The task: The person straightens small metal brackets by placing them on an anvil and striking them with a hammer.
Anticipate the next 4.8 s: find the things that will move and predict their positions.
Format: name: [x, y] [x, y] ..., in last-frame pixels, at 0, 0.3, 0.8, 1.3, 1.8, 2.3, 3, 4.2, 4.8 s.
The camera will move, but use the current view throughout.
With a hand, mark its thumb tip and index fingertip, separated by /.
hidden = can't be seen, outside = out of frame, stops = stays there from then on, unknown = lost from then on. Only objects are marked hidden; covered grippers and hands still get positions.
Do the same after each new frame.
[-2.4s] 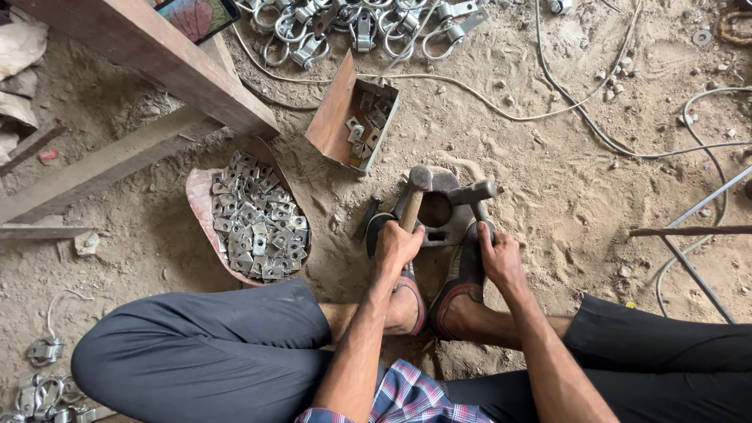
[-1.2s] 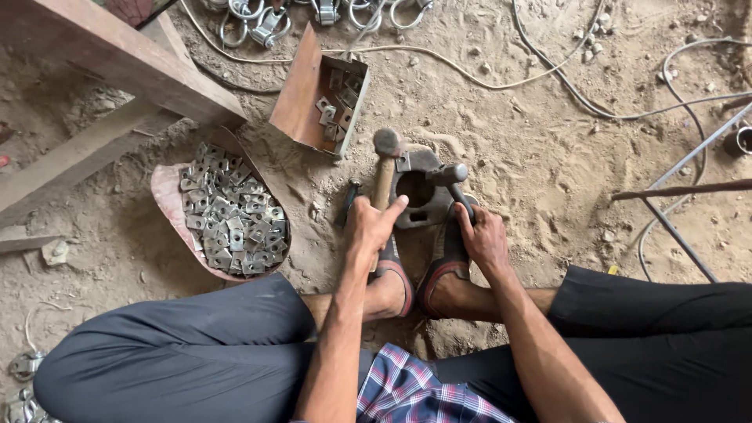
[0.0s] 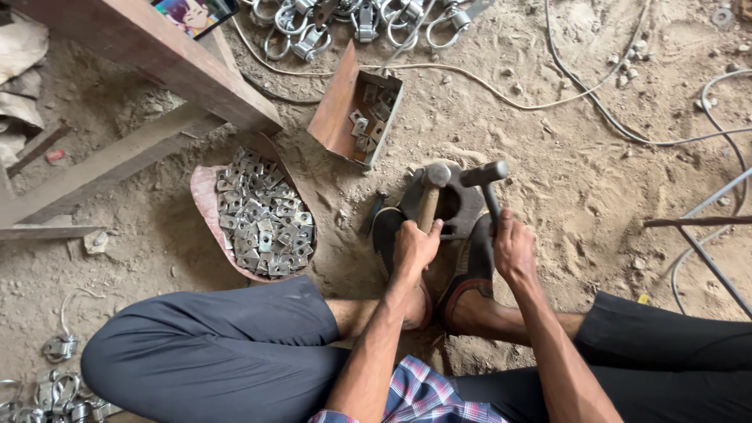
dark-handled steel hammer: [491, 202] [517, 203] [486, 200] [478, 207] stops
right hand: [505, 212]/[496, 240] [514, 213]/[510, 230] [489, 216]/[492, 237] [480, 222]/[484, 235] stops

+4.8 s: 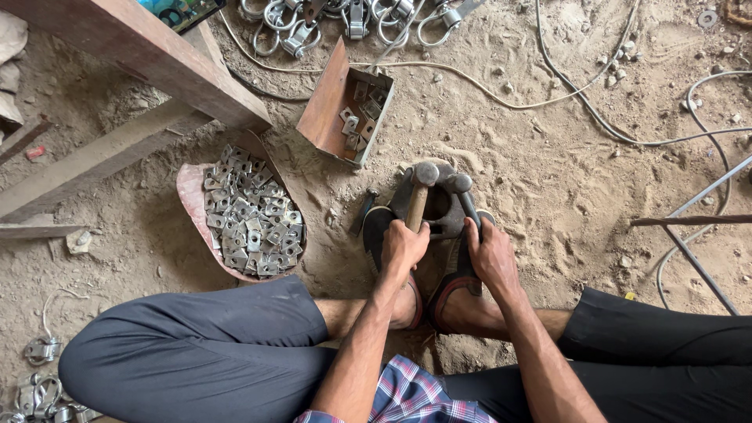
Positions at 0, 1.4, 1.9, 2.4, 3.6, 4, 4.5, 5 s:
dark-handled steel hammer: [469, 208] [469, 206] [469, 206] [477, 193] [470, 196] [470, 199] stops

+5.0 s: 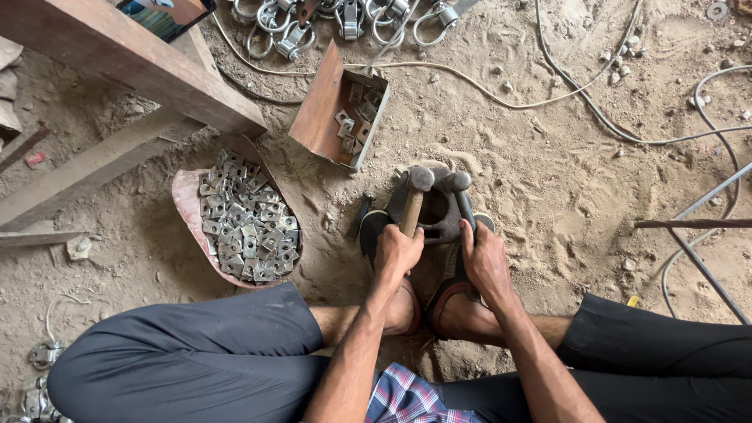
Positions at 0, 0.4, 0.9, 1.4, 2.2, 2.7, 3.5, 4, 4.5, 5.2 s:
dark-handled steel hammer: [464, 208] [464, 207] [465, 208] [466, 208] [464, 206] [463, 203] [460, 202] [452, 190] [464, 188] [460, 192]
right hand: [463, 223]/[468, 240] [464, 223]/[468, 240] [464, 223]/[466, 240] [464, 223]/[468, 242] [462, 222]/[476, 238] [458, 219]/[473, 237] [458, 216]/[467, 234] [461, 203]/[478, 225] [471, 201]/[478, 235] [470, 205]/[473, 232]

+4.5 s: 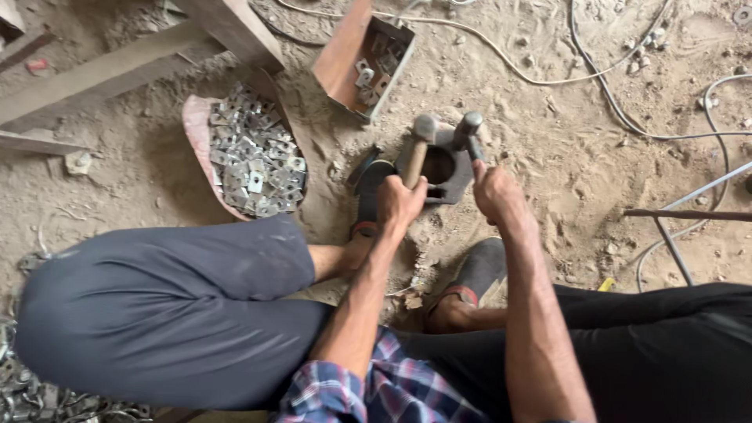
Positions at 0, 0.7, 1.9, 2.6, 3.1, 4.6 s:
dark-handled steel hammer: [475, 149] [470, 155] [470, 161] stops
right hand: [480, 163]/[481, 197] [478, 167]/[477, 196] [477, 174]/[475, 199] stops

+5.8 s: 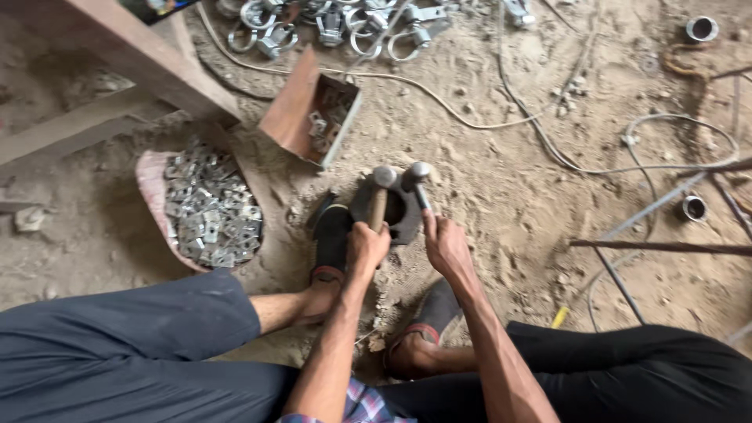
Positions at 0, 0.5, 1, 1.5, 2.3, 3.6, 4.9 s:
wooden-handled hammer: [378, 206] [380, 205] [383, 205] [379, 208] [378, 208] [392, 227] [366, 241]
dark-handled steel hammer: [423, 200] [406, 192] [414, 189] [398, 196] [401, 197] [466, 182] [410, 198]
left hand: [385, 224]/[368, 232] [387, 221]/[375, 233] [388, 226]/[372, 232] [385, 224]/[372, 232] [383, 227]/[373, 236] [395, 245]/[377, 250] [371, 182]/[380, 165]
right hand: [426, 211]/[430, 232] [413, 207]/[418, 219] [413, 206]/[415, 225] [399, 211]/[405, 228] [408, 211]/[411, 232] [474, 190]/[449, 219] [414, 210]/[411, 234]

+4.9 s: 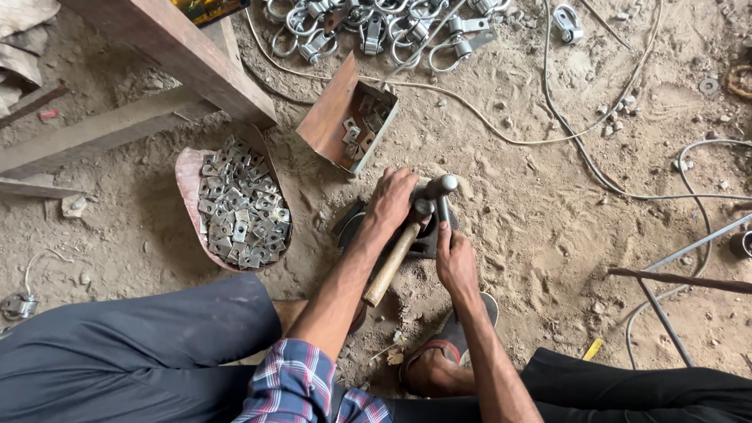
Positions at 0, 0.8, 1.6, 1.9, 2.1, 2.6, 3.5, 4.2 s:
wooden-handled hammer: [397, 253] [397, 253] [397, 253] [397, 253] [406, 233] [403, 240] [395, 220] [402, 222]
dark-handled steel hammer: [443, 213] [442, 213] [441, 211] [441, 209] [441, 211] [442, 211] [453, 220] [457, 202]
left hand: [403, 192]/[414, 176] [401, 206]/[399, 178] [404, 203]/[403, 178] [396, 209]/[376, 193] [413, 244]/[393, 241] [406, 262]/[392, 246] [406, 231]/[385, 214] [412, 237]/[397, 230]
right hand: [446, 225]/[441, 249] [446, 226]/[440, 250] [444, 224]/[439, 250] [445, 223]/[439, 249] [443, 223]/[436, 249] [446, 224]/[440, 248] [457, 223]/[444, 249] [459, 218]/[448, 230]

